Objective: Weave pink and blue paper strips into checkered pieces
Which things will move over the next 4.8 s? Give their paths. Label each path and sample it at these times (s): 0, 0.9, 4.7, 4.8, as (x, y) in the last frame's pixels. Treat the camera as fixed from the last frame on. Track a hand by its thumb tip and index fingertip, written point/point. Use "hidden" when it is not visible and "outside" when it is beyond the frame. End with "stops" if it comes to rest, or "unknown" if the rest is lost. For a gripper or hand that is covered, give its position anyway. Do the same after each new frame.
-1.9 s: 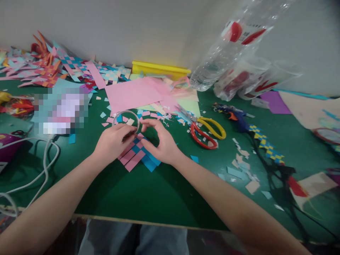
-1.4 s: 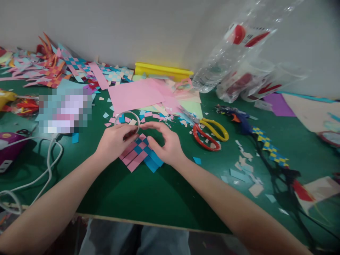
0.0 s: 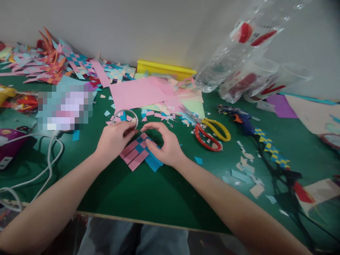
white tape roll: (125, 121) (133, 127) (115, 109) (115, 109)
pink and blue woven paper piece: (141, 152) (150, 156) stops
left hand: (137, 131)/(136, 130) (140, 136)/(143, 137) unknown
right hand: (148, 140)/(143, 128) (145, 135)/(143, 139) (158, 127)/(153, 127) (160, 126)/(154, 126)

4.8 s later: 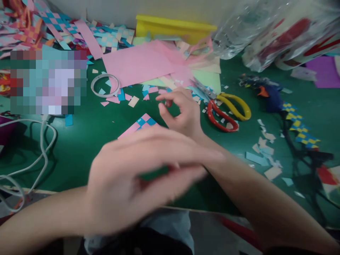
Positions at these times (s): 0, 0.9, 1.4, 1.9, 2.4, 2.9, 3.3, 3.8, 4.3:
pink and blue woven paper piece: (141, 125) (141, 125) (141, 125) (141, 125) (156, 139) (159, 138) (156, 132) (157, 130) (151, 116)
left hand: (186, 160)/(189, 155) (154, 124)/(157, 118) (158, 127)/(154, 118) (155, 122)/(148, 109) (152, 125)/(154, 120) (154, 143)/(157, 128) (147, 132)/(152, 127) (158, 145)/(162, 126) (158, 135)/(156, 133)
right hand: (163, 103)/(156, 103) (159, 128)/(157, 124) (156, 130)/(155, 126) (163, 127)/(163, 123) (169, 120)/(166, 123) (174, 114)/(170, 112) (171, 116)/(167, 114) stops

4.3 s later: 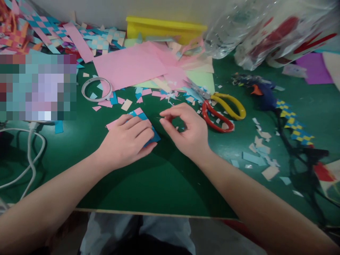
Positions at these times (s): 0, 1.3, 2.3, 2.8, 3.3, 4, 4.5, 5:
pink and blue woven paper piece: (141, 124) (139, 131) stops
left hand: (151, 141)/(149, 139) (135, 114)/(132, 119) stops
right hand: (163, 120)/(159, 119) (146, 129)/(143, 132) (140, 129)/(147, 137) (141, 129)/(142, 132) stops

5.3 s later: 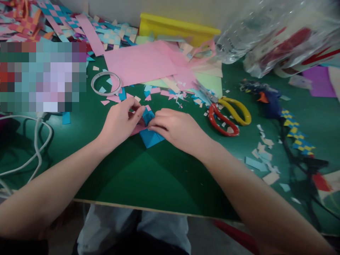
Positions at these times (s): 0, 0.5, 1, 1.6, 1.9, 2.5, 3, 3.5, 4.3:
left hand: (143, 109)/(141, 114) (144, 109)/(141, 115) (143, 109)/(141, 114) (144, 108)/(141, 115) (148, 111)/(142, 115) (154, 136)/(155, 113) (153, 136)/(154, 115) stops

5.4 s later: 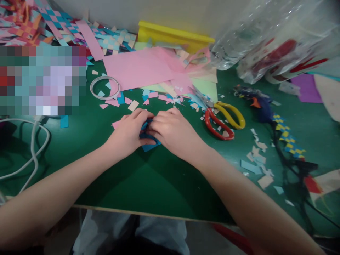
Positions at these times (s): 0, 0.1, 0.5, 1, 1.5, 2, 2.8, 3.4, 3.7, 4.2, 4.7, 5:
right hand: (151, 129)/(150, 134) (151, 129)/(149, 134) (150, 130)/(150, 136) (151, 133)/(153, 137) (151, 133)/(151, 135) (150, 134)/(150, 135) (150, 133)/(155, 136) (151, 133)/(155, 137) (152, 130)/(152, 135) (151, 133)/(148, 136) (152, 135)/(153, 136) (153, 135)/(152, 136)

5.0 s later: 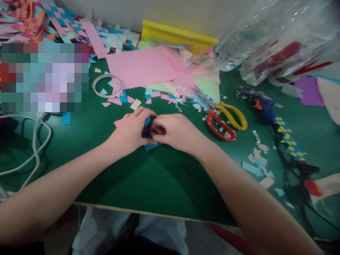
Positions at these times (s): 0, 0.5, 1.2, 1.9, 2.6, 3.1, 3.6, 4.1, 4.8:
left hand: (153, 140)/(156, 121) (154, 142)/(156, 120) (153, 141)/(156, 121) (154, 142)/(156, 120) (155, 142)/(155, 121) (147, 123)/(152, 117) (147, 121)/(152, 115) (143, 123)/(153, 116) (144, 124)/(151, 117)

